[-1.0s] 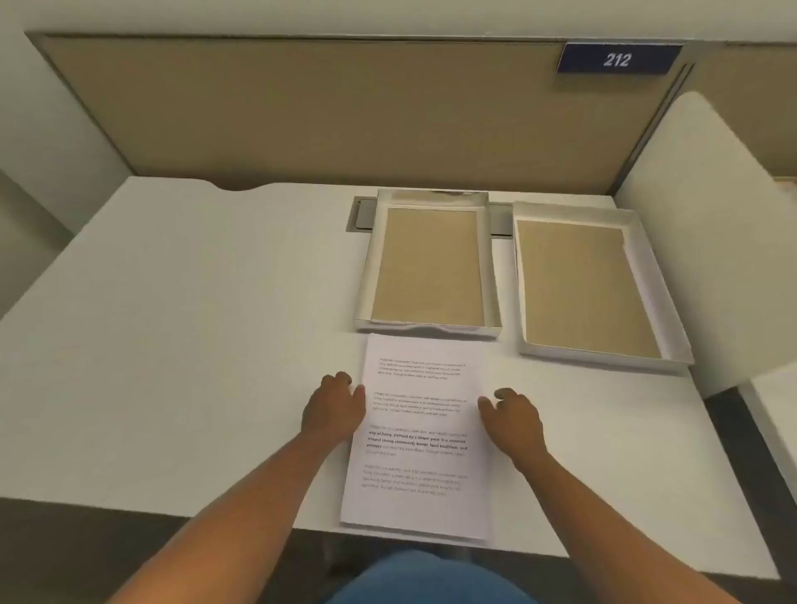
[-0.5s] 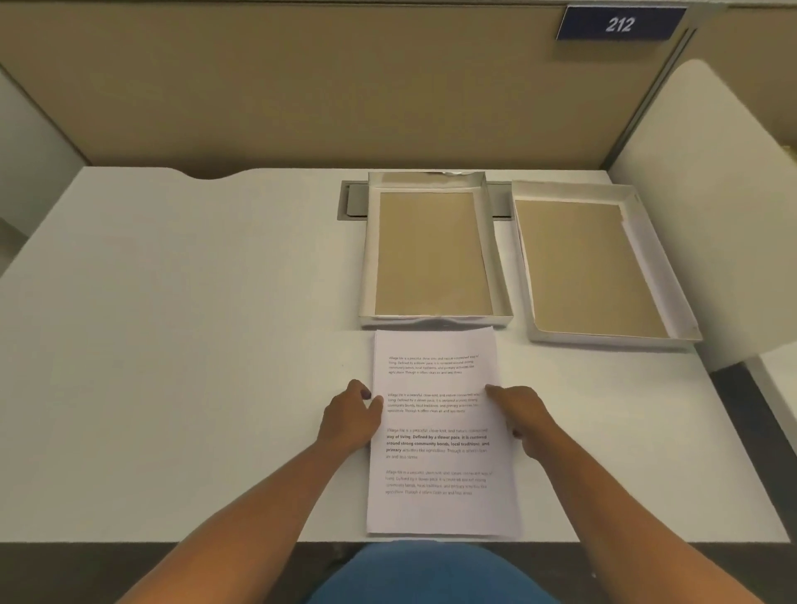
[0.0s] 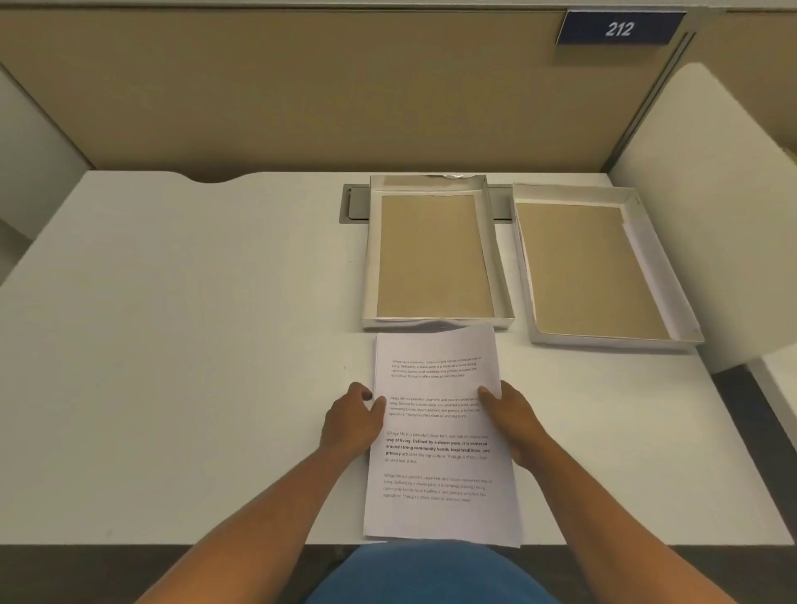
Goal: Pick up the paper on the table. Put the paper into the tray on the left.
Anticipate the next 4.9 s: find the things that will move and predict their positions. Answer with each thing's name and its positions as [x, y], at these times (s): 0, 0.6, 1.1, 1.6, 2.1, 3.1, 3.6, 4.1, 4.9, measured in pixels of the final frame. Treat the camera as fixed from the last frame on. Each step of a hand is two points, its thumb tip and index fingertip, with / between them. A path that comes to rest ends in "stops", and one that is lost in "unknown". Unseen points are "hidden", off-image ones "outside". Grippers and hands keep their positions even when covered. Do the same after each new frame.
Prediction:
stack of printed white paper: [438, 428] [450, 351] [461, 345] [465, 357] [451, 288] [433, 249] [433, 248] [433, 250] [433, 256]
left hand: [381, 396]/[369, 397] [387, 311]/[387, 308] [426, 339]/[424, 337] [428, 378]/[418, 359] [423, 323]/[412, 310] [417, 266]/[401, 268] [408, 309]/[378, 277] [388, 310]/[381, 291] [398, 211]/[381, 180]
right hand: [481, 388]/[473, 389] [505, 323]/[496, 304] [508, 348]/[502, 335] [497, 384]/[497, 365] [488, 324]/[487, 310] [466, 261]/[478, 268] [471, 304]/[489, 252] [476, 306]/[487, 259] [475, 196]/[484, 195]

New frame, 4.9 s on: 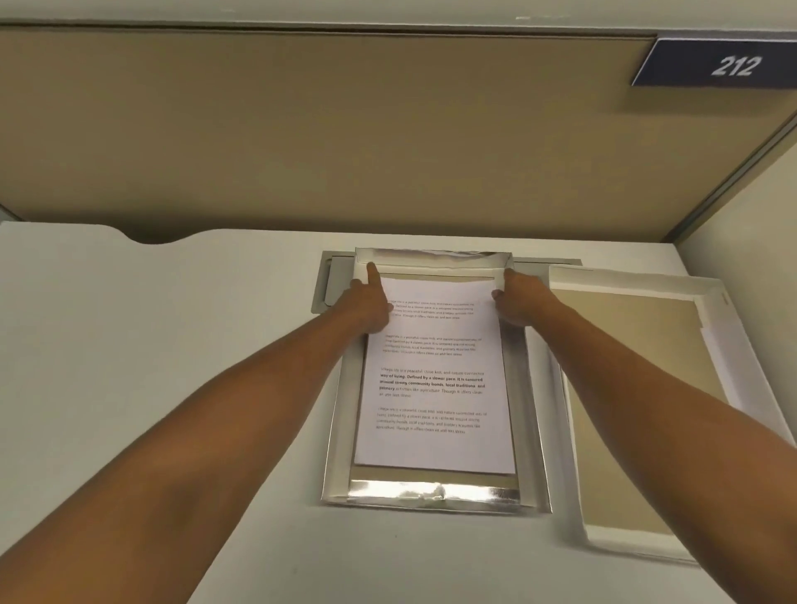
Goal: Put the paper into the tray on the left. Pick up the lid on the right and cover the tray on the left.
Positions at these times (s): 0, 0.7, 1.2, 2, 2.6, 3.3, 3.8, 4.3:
white cardboard box lid: [666, 405] [666, 405] [666, 405] [698, 409] [630, 233] [439, 330] [437, 344] [436, 386]
left hand: [389, 308]/[367, 261] [378, 297]/[372, 278] [390, 307]/[374, 271] [429, 380]/[413, 330] [425, 362]/[423, 358] [322, 372]/[341, 395] [336, 383]/[333, 398] [334, 444]/[334, 480]
right hand: [496, 291]/[510, 283] [485, 292]/[489, 284] [540, 324]/[552, 312] [639, 460]/[627, 460] outside [549, 411]/[563, 404] [538, 421]/[548, 411] [543, 473]/[547, 467]

